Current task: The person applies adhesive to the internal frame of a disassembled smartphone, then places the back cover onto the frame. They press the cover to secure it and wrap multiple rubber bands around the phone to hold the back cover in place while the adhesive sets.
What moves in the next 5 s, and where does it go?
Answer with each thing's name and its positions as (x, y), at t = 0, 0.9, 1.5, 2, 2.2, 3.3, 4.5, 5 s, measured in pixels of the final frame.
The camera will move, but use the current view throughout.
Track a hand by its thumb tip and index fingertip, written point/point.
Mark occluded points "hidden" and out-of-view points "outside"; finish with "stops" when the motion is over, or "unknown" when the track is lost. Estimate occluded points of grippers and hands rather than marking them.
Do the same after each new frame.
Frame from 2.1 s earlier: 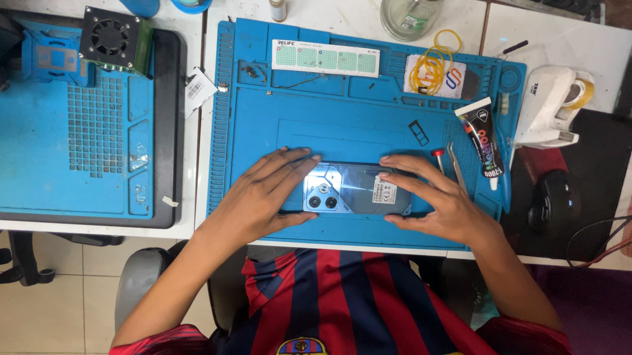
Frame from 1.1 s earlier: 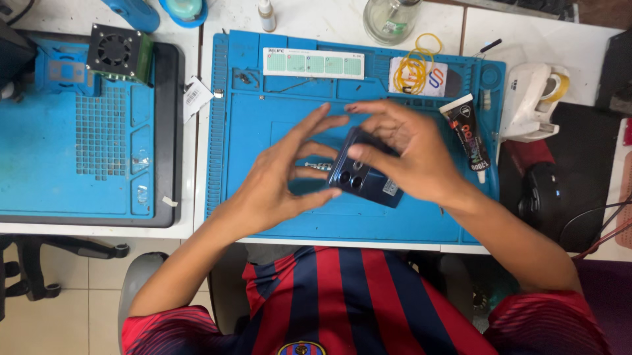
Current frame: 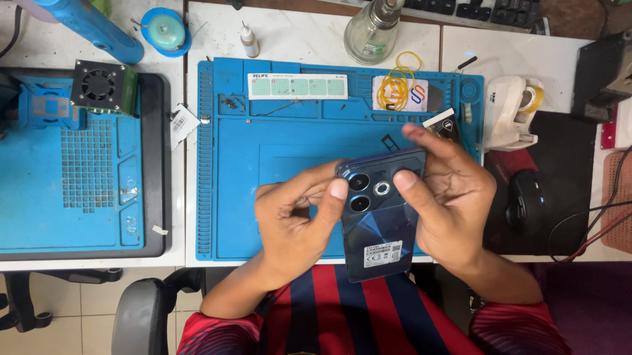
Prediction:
blue smartphone: (380, 212) (359, 191) (351, 173) (350, 148) (344, 140) (341, 103) (359, 100) (373, 118)
left hand: (343, 182)/(348, 164) (315, 164)/(321, 150) (320, 166)/(321, 150) (332, 173)/(333, 153) (321, 164)/(325, 151) (352, 186)/(309, 120) (350, 166)/(333, 145) (339, 163)/(335, 148)
right hand: (400, 176)/(408, 138) (393, 184)/(402, 133) (384, 171)/(393, 125) (395, 172)/(413, 131) (391, 171)/(414, 129) (370, 180)/(412, 130) (376, 177)/(414, 128) (383, 171)/(415, 129)

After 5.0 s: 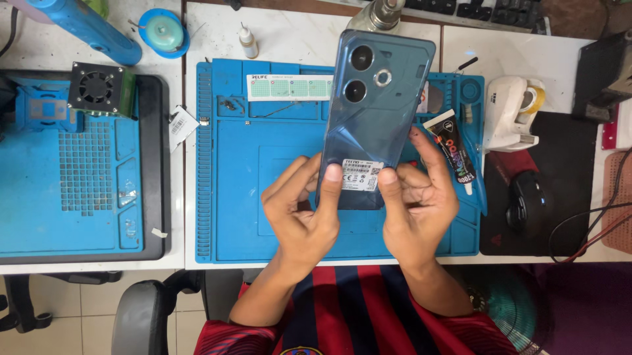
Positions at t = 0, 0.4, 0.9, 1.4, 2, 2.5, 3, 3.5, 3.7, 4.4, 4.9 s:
blue smartphone: (372, 118) (369, 131) (352, 164) (341, 186) (339, 192) (333, 193) (336, 185) (339, 174) (338, 172) (308, 174) (314, 155)
left hand: (338, 165)/(334, 149) (343, 172)/(330, 131) (330, 188)/(296, 106) (310, 203)/(293, 124) (294, 187)/(292, 132) (277, 171)/(287, 141) (278, 160)/(291, 124) (306, 197)/(293, 107) (301, 179)/(290, 104) (342, 178)/(266, 118) (349, 185)/(309, 135)
right hand: (382, 172)/(415, 128) (385, 171)/(449, 109) (381, 195)/(434, 120) (376, 208)/(420, 129) (377, 213)/(423, 133) (374, 215)/(428, 136) (375, 208)/(432, 134) (375, 204)/(437, 136) (375, 203)/(437, 135) (346, 215)/(421, 159) (361, 200)/(414, 152)

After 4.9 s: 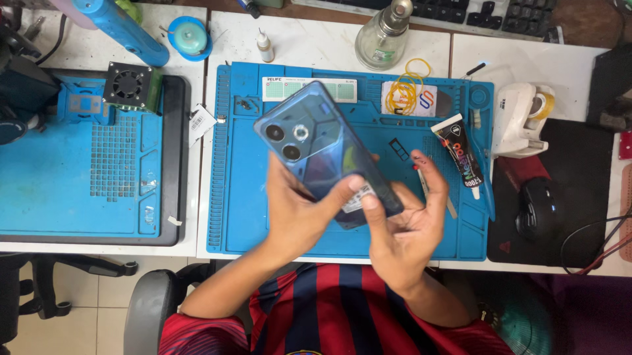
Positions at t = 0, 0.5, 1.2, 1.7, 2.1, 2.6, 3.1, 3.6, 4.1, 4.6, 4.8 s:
blue smartphone: (324, 153) (297, 152) (238, 186) (245, 184) (254, 167) (321, 178) (357, 202) (356, 232) (356, 229) (354, 226) (352, 224)
black SIM card tray: (399, 149) (399, 149) (399, 149) (399, 149) (399, 149) (399, 151) (412, 135) (401, 203) (384, 226) (379, 221) (379, 216)
left hand: (355, 181)/(320, 134) (317, 177)/(301, 154) (240, 212)/(243, 189) (242, 241)/(255, 171) (238, 203)/(286, 162) (313, 208)/(341, 147) (360, 225)/(348, 181) (339, 251)/(337, 231) (338, 250)/(334, 230) (340, 244)/(334, 223) (342, 241)/(333, 224)
right hand: (367, 198)/(418, 153) (351, 200)/(399, 151) (290, 219)/(316, 169) (308, 214)/(320, 168) (384, 154)/(401, 109) (395, 152)/(406, 114) (417, 139)/(441, 80) (413, 206)/(405, 137) (395, 227)/(389, 209) (387, 221)/(384, 206) (384, 225)/(378, 218)

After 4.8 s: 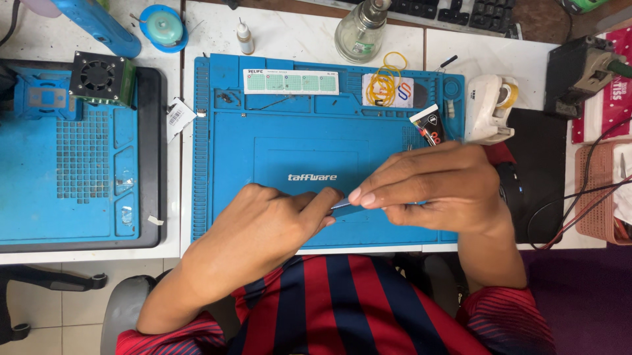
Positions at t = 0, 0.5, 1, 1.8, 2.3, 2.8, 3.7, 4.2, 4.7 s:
blue smartphone: (340, 205) (344, 200) (349, 197) (336, 170) (338, 170) (338, 168) (327, 158) (330, 164) (331, 164)
black SIM card tray: (367, 193) (366, 184) (366, 169) (366, 150) (368, 143) (370, 146) hidden hidden hidden
left hand: (332, 223)/(321, 207) (335, 221)/(325, 201) (336, 218)/(323, 194) (292, 200)/(309, 180) (293, 200)/(310, 179) (296, 198)/(310, 179) (302, 183)/(298, 169) (317, 187)/(307, 167) (319, 185)/(306, 167)
right hand: (374, 201)/(369, 193) (373, 180)/(375, 169) (374, 155)/(371, 126) (356, 158)/(371, 120) (351, 150)/(375, 135) (351, 151)/(379, 137) (353, 151)/(353, 141) (363, 153)/(355, 153) (354, 157)/(350, 149)

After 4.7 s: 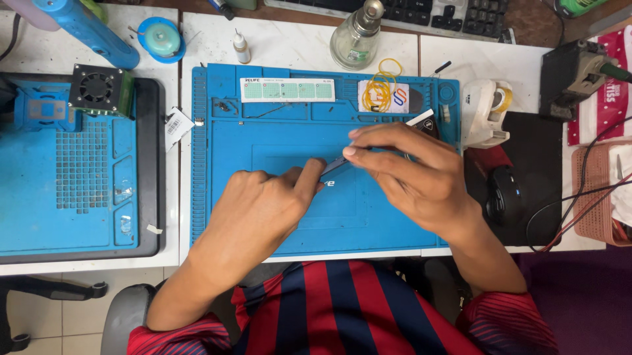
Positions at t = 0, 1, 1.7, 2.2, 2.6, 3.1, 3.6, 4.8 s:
blue smartphone: (331, 167) (319, 178) (307, 189) (331, 173) (344, 178) (369, 192) (334, 176) (290, 170)
yellow rubber band: hidden hidden (379, 90) (430, 101) (437, 157) (402, 181) (350, 180) (306, 160)
left hand: (319, 188)/(306, 170) (314, 181)/(303, 167) (292, 172)/(317, 164) (349, 175)/(336, 140) (359, 177)/(335, 142) (376, 206)/(356, 165) (347, 172)/(324, 147) (267, 148)/(305, 128)
right hand: (353, 159)/(348, 152) (392, 132)/(389, 101) (389, 89)/(390, 57) (443, 91)/(433, 68) (450, 166)/(476, 100) (360, 225)/(422, 112) (343, 231)/(368, 157) (349, 101)/(348, 77)

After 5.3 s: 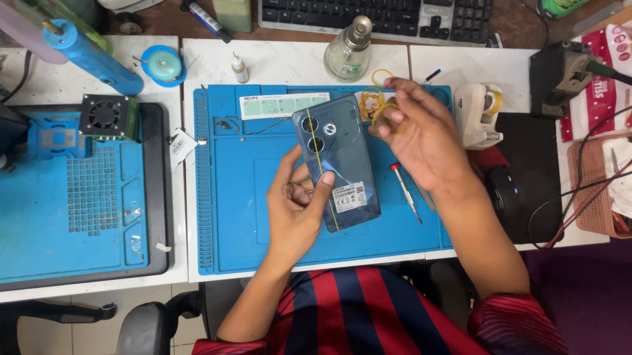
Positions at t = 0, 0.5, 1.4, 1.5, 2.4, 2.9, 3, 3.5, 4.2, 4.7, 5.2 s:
blue smartphone: (338, 163) (348, 174) (359, 186) (355, 181) (310, 161) (297, 147) (298, 147) (295, 153) (297, 183) (308, 190) (347, 197)
yellow rubber band: (320, 164) (331, 170) (344, 176) (339, 171) (290, 157) (284, 160) (285, 161) (282, 166) (290, 184) (301, 188) (329, 187)
yellow rubber band: (383, 112) (422, 117) (386, 175) (376, 181) (333, 160) (316, 137) (317, 137) (313, 145) (317, 179) (327, 185) (356, 205)
yellow rubber band: hidden hidden hidden hidden hidden hidden hidden hidden hidden (415, 73) (405, 114)
left hand: (333, 176)/(313, 140) (331, 182)/(325, 157) (340, 193)/(329, 166) (333, 187)/(321, 161) (293, 168)/(283, 145) (261, 150)/(272, 117) (257, 150)/(274, 112) (243, 150)/(291, 108) (253, 154)/(324, 134) (277, 161)/(349, 150) (345, 189)/(333, 153)
right hand: (402, 93)/(389, 84) (404, 131)/(455, 67) (356, 215)/(404, 107) (344, 222)/(388, 125) (352, 209)/(401, 156) (318, 227)/(361, 181) (323, 226)/(368, 181) (335, 223)/(376, 180) (362, 101)/(366, 81) (421, 65)/(426, 46) (432, 119)/(428, 85)

